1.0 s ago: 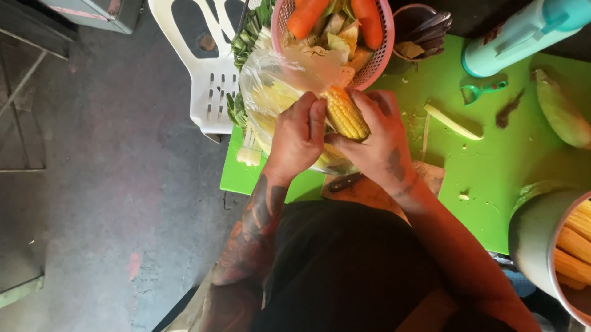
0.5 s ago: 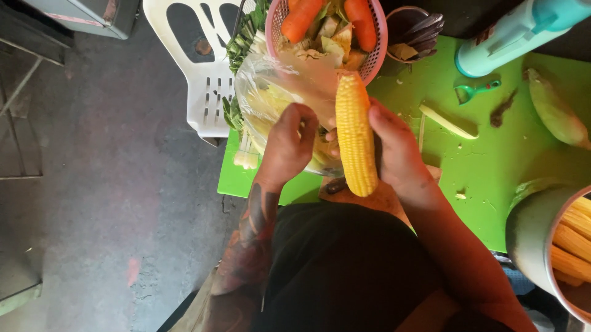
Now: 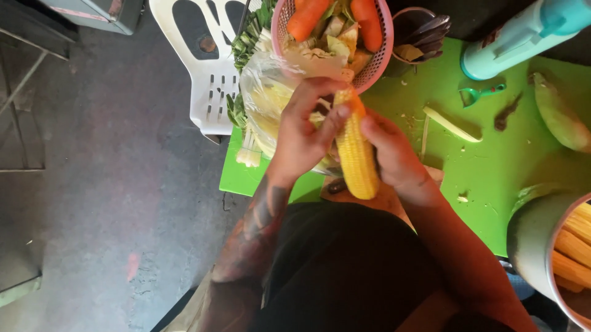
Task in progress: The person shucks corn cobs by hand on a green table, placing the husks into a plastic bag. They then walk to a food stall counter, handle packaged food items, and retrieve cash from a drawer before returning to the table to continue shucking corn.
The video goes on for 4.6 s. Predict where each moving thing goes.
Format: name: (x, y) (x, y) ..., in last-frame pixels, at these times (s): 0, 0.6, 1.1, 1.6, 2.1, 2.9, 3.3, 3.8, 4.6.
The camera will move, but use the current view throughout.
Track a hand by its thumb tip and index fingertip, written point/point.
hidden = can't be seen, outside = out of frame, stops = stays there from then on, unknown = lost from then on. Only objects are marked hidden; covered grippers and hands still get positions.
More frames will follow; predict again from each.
shucked yellow corn cob: (356, 145) (365, 150) (371, 146) (354, 148) (366, 136) (388, 137) (375, 137) (396, 130) outside
left hand: (345, 107)/(335, 81) (322, 110)/(323, 107) (318, 123)/(326, 138) (345, 107)/(337, 112) (342, 123)/(344, 125) (349, 116)/(345, 88) (340, 95)/(348, 100) (328, 112)/(320, 127) (467, 196)/(443, 201)
right hand: (362, 117)/(342, 116) (378, 108)/(342, 125) (385, 100)/(352, 122) (359, 123)/(345, 98) (384, 111)/(365, 88) (415, 94)/(371, 89) (396, 106)/(377, 89) (442, 90)/(399, 83) outside

